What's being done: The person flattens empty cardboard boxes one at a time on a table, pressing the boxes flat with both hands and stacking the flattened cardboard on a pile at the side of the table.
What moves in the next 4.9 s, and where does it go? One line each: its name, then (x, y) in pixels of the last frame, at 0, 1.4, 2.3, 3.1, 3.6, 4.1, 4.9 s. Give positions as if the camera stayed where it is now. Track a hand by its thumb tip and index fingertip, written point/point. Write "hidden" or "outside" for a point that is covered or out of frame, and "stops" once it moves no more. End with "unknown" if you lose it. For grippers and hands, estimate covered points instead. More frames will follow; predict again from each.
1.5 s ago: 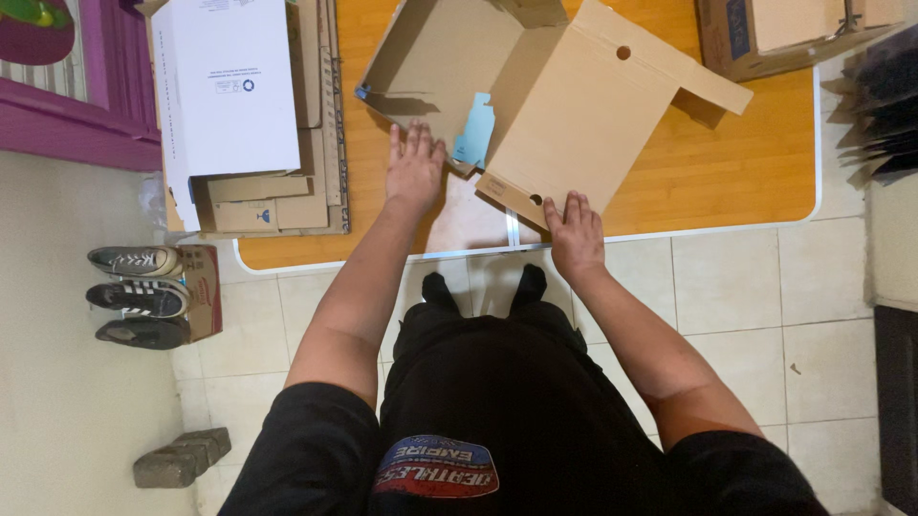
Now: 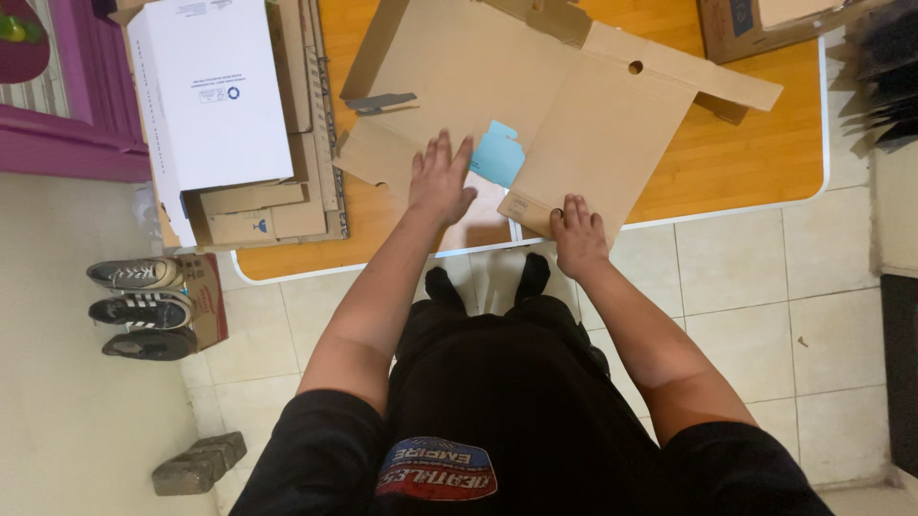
blue Skechers cardboard shoebox: (538, 109) (512, 124) (521, 116) (526, 119) (530, 126) (535, 116) (545, 109)
left hand: (474, 193)/(467, 137) (459, 222)/(450, 217) (455, 148)/(454, 114) (390, 143)/(372, 123) (402, 189)/(378, 160) (425, 194)/(392, 159) (385, 140)/(368, 103)
right hand: (566, 242)/(557, 207) (530, 227)/(529, 197) (501, 184)/(503, 144) (521, 222)/(516, 172) (511, 207)/(521, 172) (517, 223)/(523, 175) (527, 226)/(522, 174)

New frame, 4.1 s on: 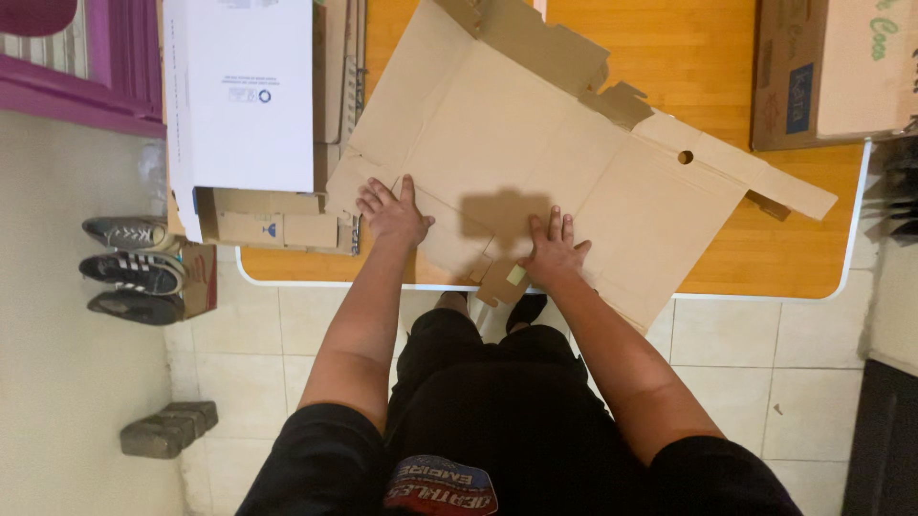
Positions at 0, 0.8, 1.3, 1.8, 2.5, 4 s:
blue Skechers cardboard shoebox: (556, 161) (568, 157) (566, 154) (548, 167) (539, 132) (549, 128)
left hand: (432, 218)/(404, 176) (401, 160)/(389, 119) (472, 214)/(466, 171) (556, 296)/(579, 250) (510, 225)/(537, 198) (493, 268)/(478, 236)
right hand: (519, 263)/(533, 215) (528, 267)/(532, 214) (531, 259)/(553, 209) (603, 270)/(647, 238) (571, 270)/(597, 230) (524, 300)/(547, 253)

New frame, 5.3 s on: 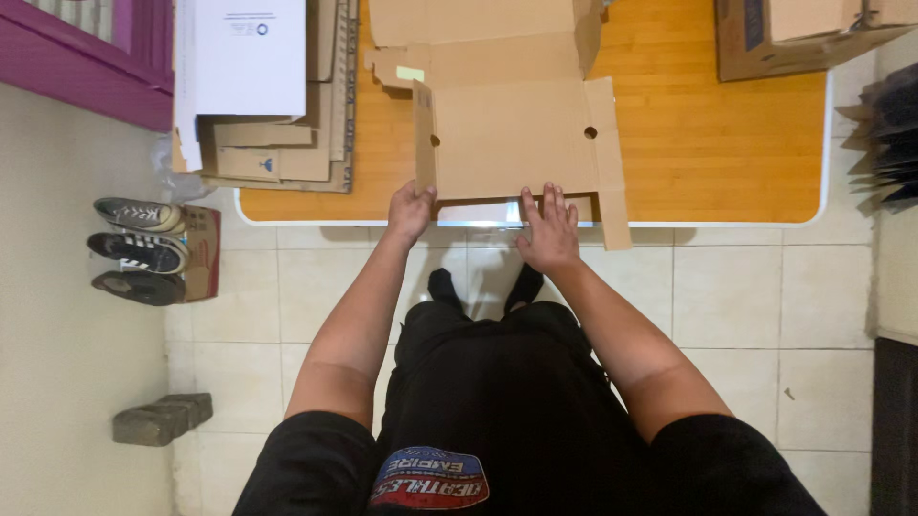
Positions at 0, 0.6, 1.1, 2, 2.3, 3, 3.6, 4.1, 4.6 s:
blue Skechers cardboard shoebox: (502, 83) (511, 88) (512, 92) (503, 87) (496, 85) (492, 75) (524, 74) (531, 54) (520, 35)
left hand: (432, 187)/(435, 186) (435, 176)/(445, 172) (441, 175)/(409, 153) (463, 221)/(475, 181) (465, 225)/(469, 183) (467, 216)/(493, 186) (501, 174)/(530, 146) (491, 173)/(529, 149) (489, 139)/(513, 100)
right hand: (517, 241)/(526, 189) (510, 224)/(529, 157) (532, 216)/(530, 171) (515, 229)/(510, 172) (515, 213)/(511, 177) (518, 181)/(522, 173) (551, 165)/(547, 156) (559, 100)/(560, 85) (520, 78)/(550, 6)

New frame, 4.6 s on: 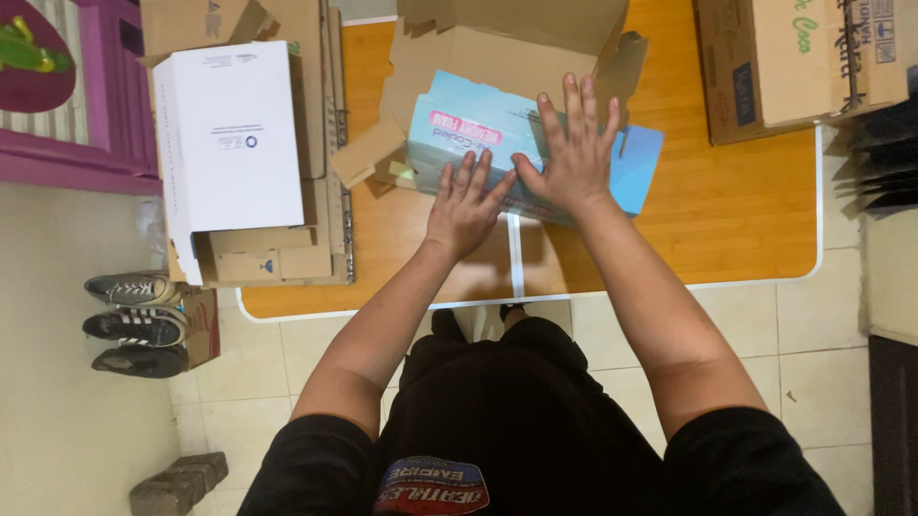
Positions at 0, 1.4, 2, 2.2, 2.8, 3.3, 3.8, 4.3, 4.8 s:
left hand: (492, 205)/(513, 171) (468, 200)/(449, 145) (468, 206)/(441, 161) (466, 208)/(444, 160) (459, 217)/(441, 166) (456, 215)/(435, 166) (456, 213)/(431, 167) (474, 216)/(474, 161) (521, 238)/(508, 162)
right hand: (519, 154)/(544, 95) (524, 179)/(534, 115) (509, 177)/(507, 138) (527, 177)/(553, 135) (590, 169)/(605, 160) (633, 172)/(596, 175) (575, 167)/(599, 159) (626, 175)/(581, 176) (558, 208)/(552, 204)

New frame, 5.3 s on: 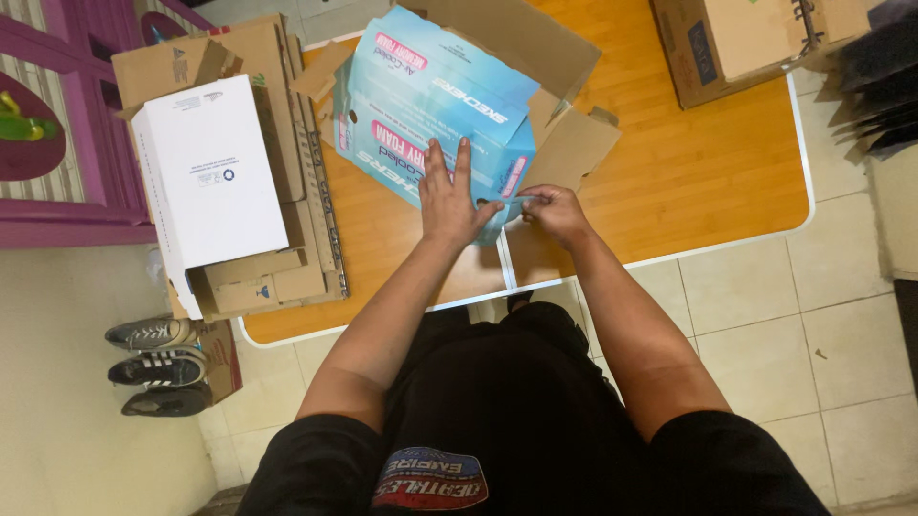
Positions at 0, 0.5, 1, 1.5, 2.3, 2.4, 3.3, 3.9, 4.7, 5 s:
blue Skechers cardboard shoebox: (456, 112) (449, 111) (432, 97) (430, 97) (461, 123) (465, 121) (480, 130) (476, 132) (458, 125) (463, 133)
left hand: (500, 210)/(461, 140) (505, 204)/(528, 146) (497, 167)/(471, 90) (474, 140)/(454, 65) (477, 210)/(470, 168) (471, 208)/(466, 165) (445, 198)/(431, 159) (444, 145)/(422, 101) (422, 134)/(446, 82) (438, 141)/(448, 93)
right hand: (523, 202)/(516, 195) (531, 191)/(524, 186) (500, 169)/(497, 163) (516, 190)/(507, 187) (536, 237)/(529, 220) (535, 251)/(533, 225) (495, 250)/(500, 194) (483, 196)/(501, 188) (512, 186)/(530, 145) (514, 173)/(532, 128)

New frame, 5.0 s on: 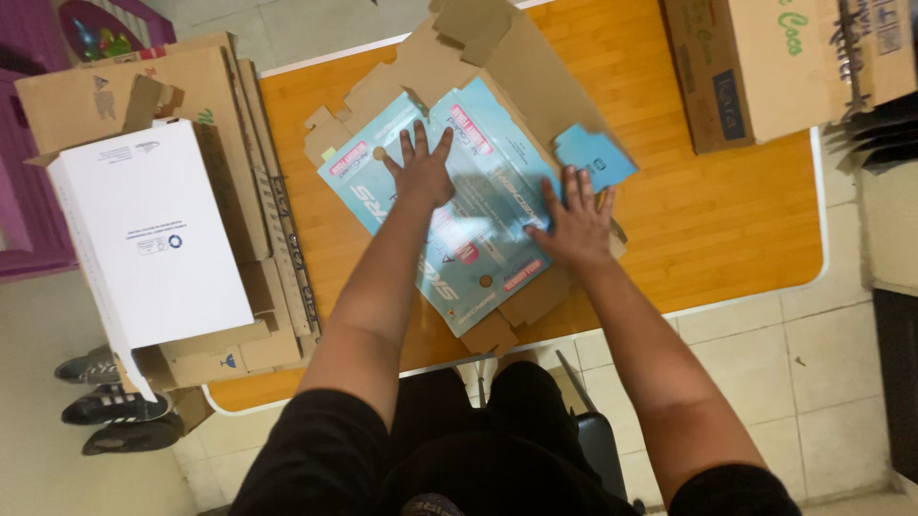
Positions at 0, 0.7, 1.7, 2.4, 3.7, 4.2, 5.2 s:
left hand: (439, 189)/(448, 130) (464, 201)/(461, 135) (471, 169)/(482, 113) (479, 195)/(469, 143) (466, 196)/(458, 158) (411, 152)/(399, 111) (422, 127)/(439, 95)
right hand: (528, 230)/(547, 178) (510, 259)/(552, 211) (587, 225)/(612, 211) (497, 270)/(500, 226) (500, 275)/(503, 246) (441, 156)/(447, 104) (490, 137)/(484, 89)

